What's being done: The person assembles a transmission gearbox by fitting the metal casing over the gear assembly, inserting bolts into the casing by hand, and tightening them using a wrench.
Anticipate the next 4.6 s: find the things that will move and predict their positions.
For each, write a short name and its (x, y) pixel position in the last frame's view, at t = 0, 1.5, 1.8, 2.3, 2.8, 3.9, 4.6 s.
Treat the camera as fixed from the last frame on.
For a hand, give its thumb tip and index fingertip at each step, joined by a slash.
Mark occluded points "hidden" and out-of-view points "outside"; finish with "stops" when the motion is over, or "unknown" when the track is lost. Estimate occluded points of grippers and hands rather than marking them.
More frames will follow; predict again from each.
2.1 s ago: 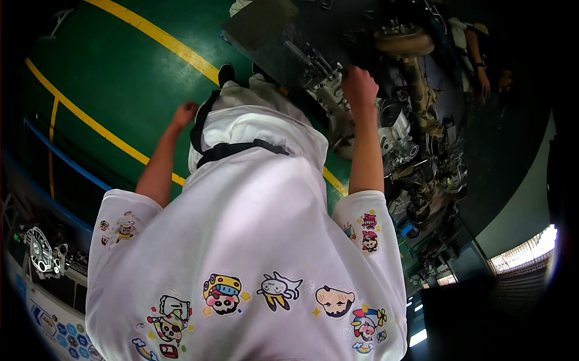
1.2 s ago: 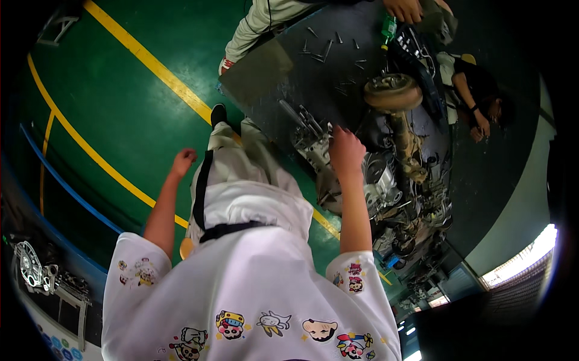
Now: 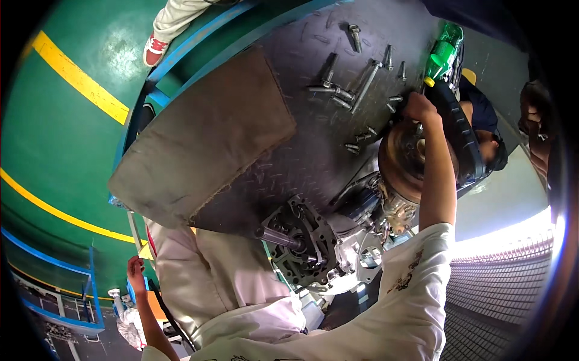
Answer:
left hand: (136, 262)/(138, 258) (147, 255)/(149, 250) (147, 256)/(149, 251) (147, 252)/(150, 250) (141, 247)/(143, 243) (98, 245)/(99, 236) (86, 264)/(86, 254)
right hand: (405, 110)/(412, 104) (414, 113)/(417, 104) (396, 129)/(405, 122) (389, 130)/(394, 122) (358, 147)/(374, 135) (384, 297)/(393, 290) (325, 302)/(331, 297)

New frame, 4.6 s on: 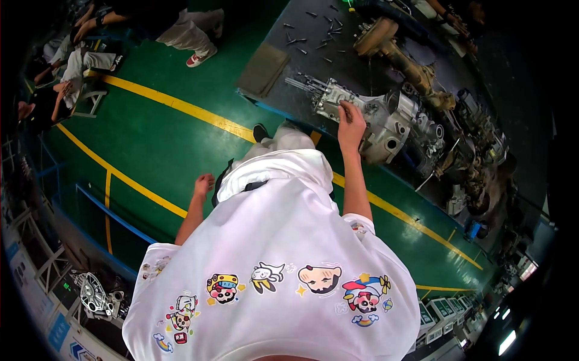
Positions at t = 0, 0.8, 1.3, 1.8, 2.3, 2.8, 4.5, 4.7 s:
steel hex bolt: (300, 40) (300, 40) (300, 40) (300, 40) (300, 40) hidden (336, 118) (332, 120)
left hand: (209, 175)/(211, 174) (230, 174)/(231, 172) (239, 175)/(237, 171) (260, 120)/(259, 114) (287, 61)/(292, 46) (303, 57)/(308, 38) (332, 122)/(341, 129) (333, 119)/(343, 124)
right hand: (341, 109)/(344, 103) (350, 155)/(349, 151) (369, 197)/(367, 196) (351, 195)/(350, 194) (332, 200)/(329, 199) (294, 212)/(292, 209) (339, 134)/(334, 127) (334, 129)/(332, 123)

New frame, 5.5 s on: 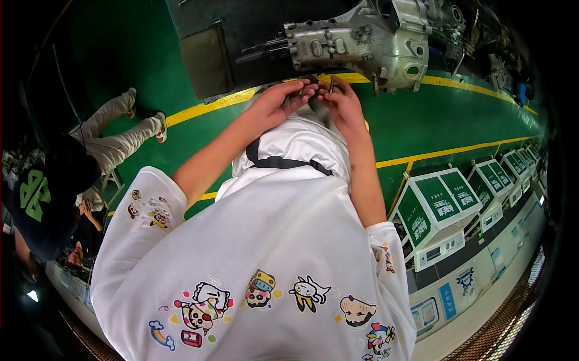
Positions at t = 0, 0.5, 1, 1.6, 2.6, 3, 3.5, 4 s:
steel hex bolt: (302, 90) (299, 94) (308, 90) (294, 79) (310, 20) (305, 20) stops
steel hex bolt: (331, 87) (346, 74) (323, 86) (322, 76) (332, 74) (334, 76) (351, 108) (348, 111)
left hand: (300, 83)/(309, 80) (303, 86)/(310, 81) (316, 93)/(314, 90) (299, 86)/(300, 72) (308, 23)/(313, 19) (310, 27)/(315, 21) (309, 26)/(313, 22) (302, 23)/(307, 17)
right hand: (327, 91)/(328, 79) (338, 75)/(345, 71) (329, 82)/(333, 79) (326, 78)/(327, 74) (330, 72)/(332, 70) (333, 75)/(334, 73) (352, 100)/(352, 100) (351, 105)/(350, 105)

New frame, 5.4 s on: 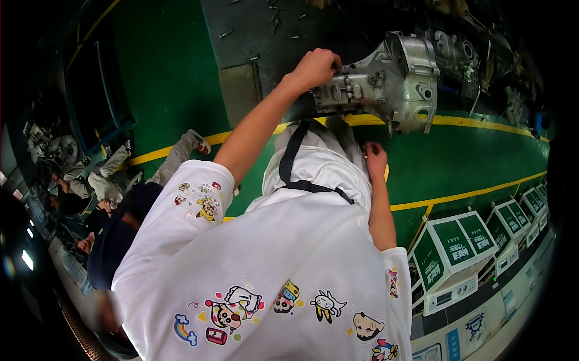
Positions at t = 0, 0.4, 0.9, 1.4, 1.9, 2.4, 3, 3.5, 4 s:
left hand: (333, 71)/(339, 66) (325, 69)/(330, 64) (329, 72)/(334, 68) (322, 70)/(328, 63) (330, 69)/(333, 62) (330, 71)/(333, 64) (328, 69)/(331, 62) (275, 25)/(270, 18) (271, 21)/(266, 15)

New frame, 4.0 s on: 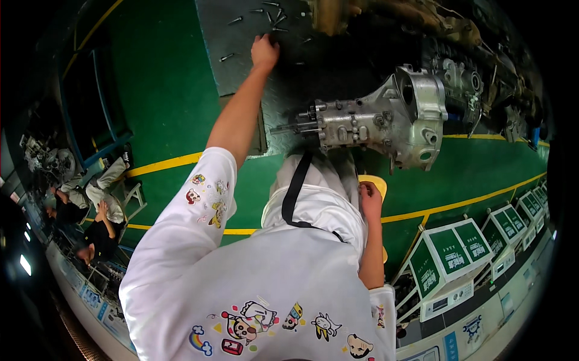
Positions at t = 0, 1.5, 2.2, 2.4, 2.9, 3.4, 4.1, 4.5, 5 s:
steel hex bolt: (364, 189) hidden (353, 94) (368, 107) (368, 103) hidden hidden hidden hidden
long steel bolt: hidden (257, 130) (262, 117) (270, 113) (251, 124) (319, 163) (392, 180) (372, 141) (327, 95)
left hand: (276, 43)/(271, 35) (258, 132)/(260, 125) (265, 122)/(266, 114) (272, 119)/(274, 111) (256, 123)/(254, 123) (315, 164)/(316, 158) (398, 186)/(400, 183) (373, 144)/(376, 140) (326, 96)/(331, 90)
right hand: (365, 186)/(363, 184) (268, 89)/(262, 82) (357, 102)/(363, 96) (373, 109)/(377, 106) (370, 105)/(375, 102) (343, 176)/(341, 160) (407, 185)/(411, 179) (405, 171)/(407, 165) (403, 176)/(406, 170)

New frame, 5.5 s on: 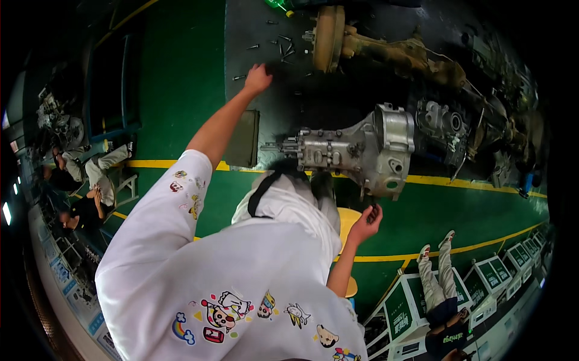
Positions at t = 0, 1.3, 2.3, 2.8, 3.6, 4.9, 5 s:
long steel bolt: hidden (352, 109) (392, 103) (392, 103) hidden hidden hidden
left hand: (269, 74)/(266, 67) (351, 111)/(353, 109) (397, 102)/(397, 102) (394, 104)/(395, 100) (273, 129)/(277, 128) (274, 179)/(271, 163) (242, 218)/(234, 207)
right hand: (371, 208)/(376, 205) (349, 248)/(351, 244) (337, 267)/(337, 265) (336, 268)/(336, 266) (336, 270)/(336, 268) (394, 194)/(394, 191) (441, 186)/(447, 183)

